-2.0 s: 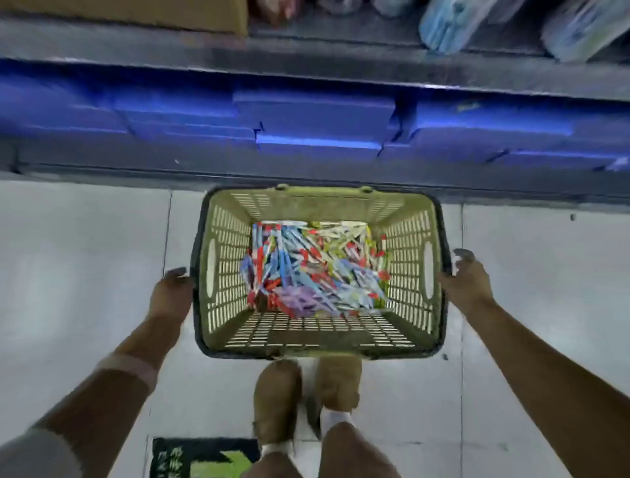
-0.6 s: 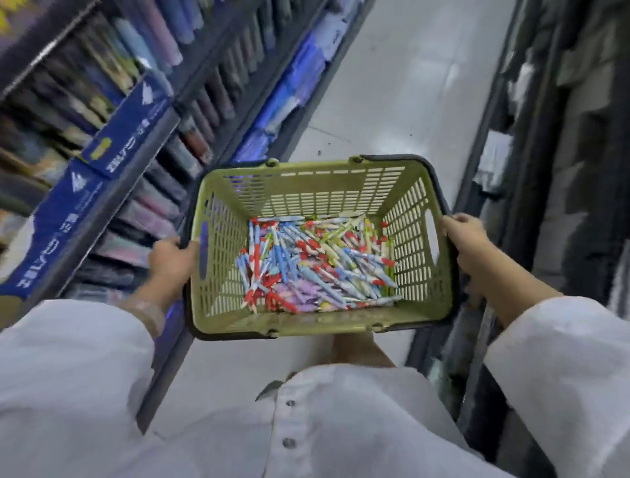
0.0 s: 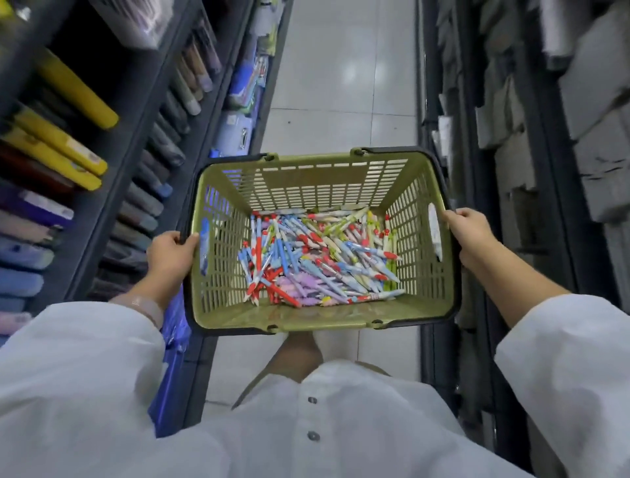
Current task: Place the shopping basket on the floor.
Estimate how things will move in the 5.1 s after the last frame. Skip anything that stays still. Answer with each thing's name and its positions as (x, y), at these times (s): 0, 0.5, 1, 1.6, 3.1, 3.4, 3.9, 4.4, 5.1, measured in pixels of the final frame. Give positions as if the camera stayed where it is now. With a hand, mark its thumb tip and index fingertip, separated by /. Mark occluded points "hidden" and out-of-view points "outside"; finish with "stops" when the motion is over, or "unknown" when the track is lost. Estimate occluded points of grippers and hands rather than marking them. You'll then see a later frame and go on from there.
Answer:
green shopping basket: (323, 242) (351, 75) outside outside outside outside outside outside outside
left hand: (195, 232)/(190, 250) (265, 48)/(258, 52) outside outside outside outside outside outside outside
right hand: (439, 210)/(444, 219) (445, 51)/(444, 58) outside outside outside outside outside outside outside

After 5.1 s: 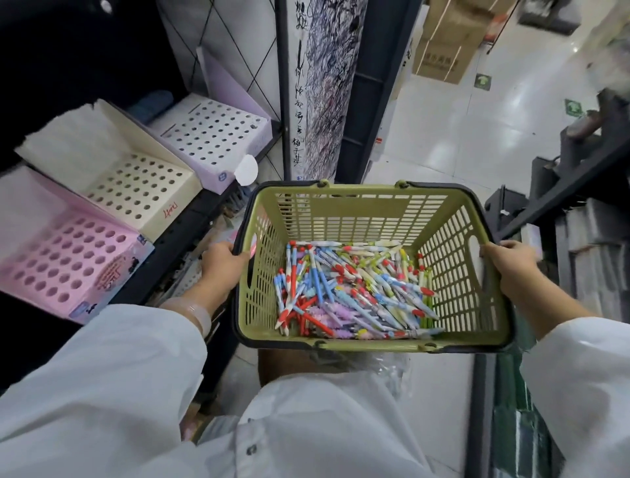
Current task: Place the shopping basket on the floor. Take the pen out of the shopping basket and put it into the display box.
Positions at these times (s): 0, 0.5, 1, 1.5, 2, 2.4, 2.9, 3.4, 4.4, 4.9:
green shopping basket: (369, 266) (362, 213) (345, 194) (343, 200) stops
pink unicorn pen with yellow top: hidden hidden hidden hidden hidden hidden hidden (321, 210) (300, 138) (278, 144)
light blue unicorn pen: hidden hidden hidden hidden hidden hidden hidden hidden (315, 149) (286, 157)
purple unicorn pen: hidden hidden hidden hidden hidden hidden hidden hidden (309, 149) (283, 163)
purple unicorn pen with blue top: hidden hidden hidden hidden hidden hidden hidden hidden (299, 170) (275, 185)
left hand: (247, 249)/(246, 257) (271, 201)/(272, 208) (272, 203)/(276, 208) (270, 207)/(271, 208) (305, 208)/(302, 206) (306, 210)/(306, 208) (304, 209)/(306, 208) (304, 206)/(306, 205) (314, 170)/(323, 176) (289, 178)/(292, 187)
right hand: (482, 245)/(486, 245) (437, 186)/(443, 191) (401, 166)/(403, 169) (387, 158)/(390, 146) (335, 247)/(335, 236) (338, 247)/(327, 233) (330, 246)/(317, 234) (340, 213)/(340, 213) (297, 150)/(293, 144) (275, 135)/(260, 142)

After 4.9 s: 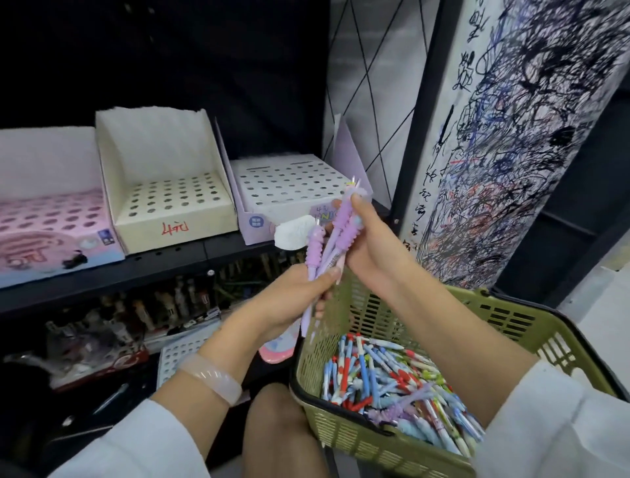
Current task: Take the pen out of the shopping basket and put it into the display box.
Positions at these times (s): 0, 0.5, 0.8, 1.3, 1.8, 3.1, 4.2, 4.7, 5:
pink unicorn pen with yellow top: (348, 212) (207, 171) (206, 133) (259, 104) (236, 136) stops
light blue unicorn pen: (350, 235) (184, 195) (35, 160) (111, 87) (135, 92) (260, 109) (254, 95) stops
purple unicorn pen: (343, 241) (183, 184) (84, 172) (137, 118) (153, 120) (190, 124) (254, 106) (307, 120) (310, 138)
purple unicorn pen: (337, 227) (183, 167) (87, 156) (134, 107) (149, 109) (185, 118) (198, 114) (214, 121) (216, 122)
purple unicorn pen with blue top: (312, 266) (170, 223) (87, 210) (133, 157) (145, 159) (181, 160) (192, 151) (202, 152) (202, 153)
left hand: (340, 267)/(337, 283) (197, 213)/(208, 232) (112, 198)/(134, 207) (156, 148)/(173, 153) (168, 151)/(182, 158) (201, 155)/(202, 168) (205, 146)/(215, 151) (217, 156)/(223, 164) (217, 157)/(223, 164)
right hand: (348, 196)/(326, 201) (212, 147)/(189, 164) (216, 108)/(212, 123) (267, 86)/(270, 97) (232, 131)/(243, 137) (271, 113)/(277, 118) (266, 91)/(261, 94) (308, 108)/(311, 106) (309, 134)/(313, 137)

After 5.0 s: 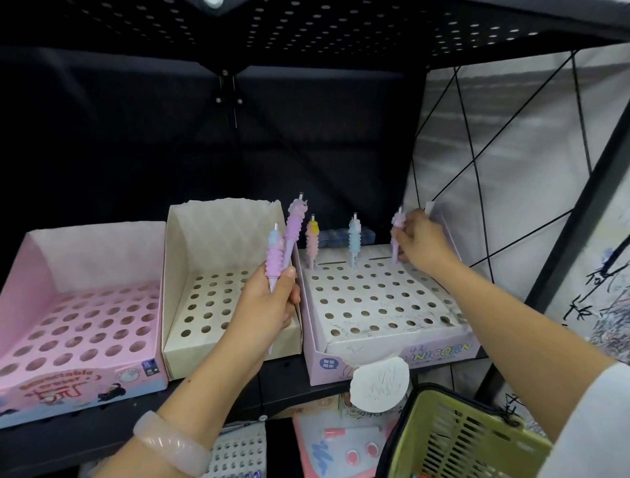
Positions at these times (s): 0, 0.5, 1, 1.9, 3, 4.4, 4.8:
purple unicorn pen: (293, 229) (321, 214) (427, 220) (411, 232) hidden (411, 238) (411, 238)
purple unicorn pen with blue top: (274, 264) (293, 254) (299, 259) (296, 266) (409, 237) (403, 244) (403, 244)
left hand: (289, 267)/(296, 279) (310, 258)/(319, 267) (309, 262)/(321, 279) (306, 270)/(319, 279) (316, 284)/(328, 264) outside outside
right hand: (394, 225)/(397, 227) (324, 211)/(317, 212) (430, 209)/(434, 211) (416, 240)/(416, 244) (412, 222)/(414, 223) outside outside

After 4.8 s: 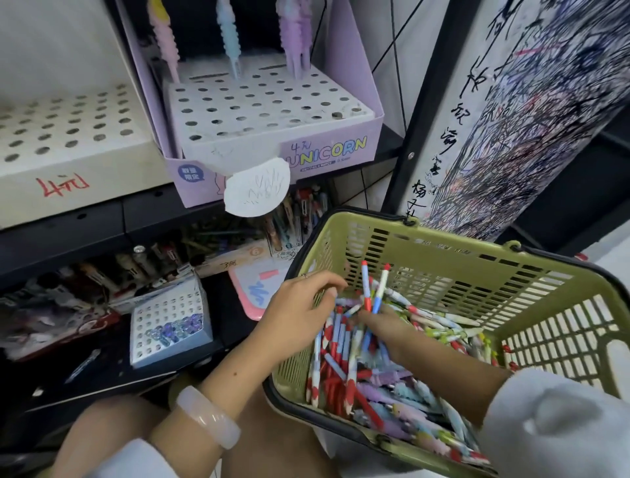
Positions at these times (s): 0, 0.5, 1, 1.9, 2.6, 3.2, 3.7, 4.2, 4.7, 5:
cream and blue pen with red top: (376, 306) (406, 256) (272, 158) hidden outside outside hidden hidden hidden hidden
pink and blue pen with red top: hidden (396, 292) (333, 246) outside outside outside outside outside outside outside
blue and red pen with red top: (366, 291) (393, 234) (309, 147) outside outside outside outside outside outside outside
green and white pen: hidden (375, 251) (293, 197) outside outside outside outside outside outside outside
left hand: (335, 285)/(350, 282) (386, 287)/(351, 240) (330, 233)/(337, 233) outside outside outside outside outside outside outside
right hand: (353, 315)/(355, 315) (364, 248)/(360, 264) (270, 178)/(256, 205) outside outside outside outside outside outside outside

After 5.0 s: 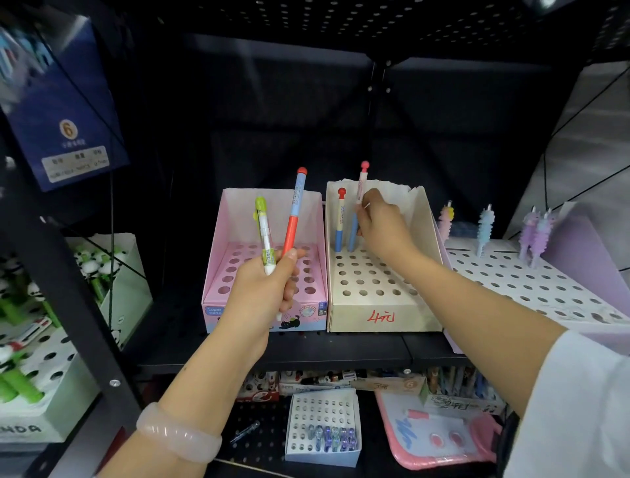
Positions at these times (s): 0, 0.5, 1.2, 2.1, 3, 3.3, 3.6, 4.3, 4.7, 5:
pink and blue pen with red top: (357, 205) (352, 223) stops
blue and red pen with red top: (294, 214) (311, 211) (381, 205) (366, 220) stops
green and white pen: (266, 239) (279, 238) (300, 248) (290, 224) (235, 219) (235, 219) (235, 219) hidden hidden hidden
left hand: (292, 250)/(305, 254) (305, 247)/(315, 259) (296, 251)/(313, 245) (288, 241)/(287, 232) (218, 263)/(216, 232) (292, 243)/(295, 219) (516, 392)/(527, 370) outside outside outside
right hand: (358, 202)/(362, 209) (321, 208)/(313, 221) (381, 205)/(380, 216) (294, 189)/(290, 190) (240, 209)/(249, 204) (326, 220)/(318, 217) (544, 399)/(528, 399) outside outside (596, 449)/outside

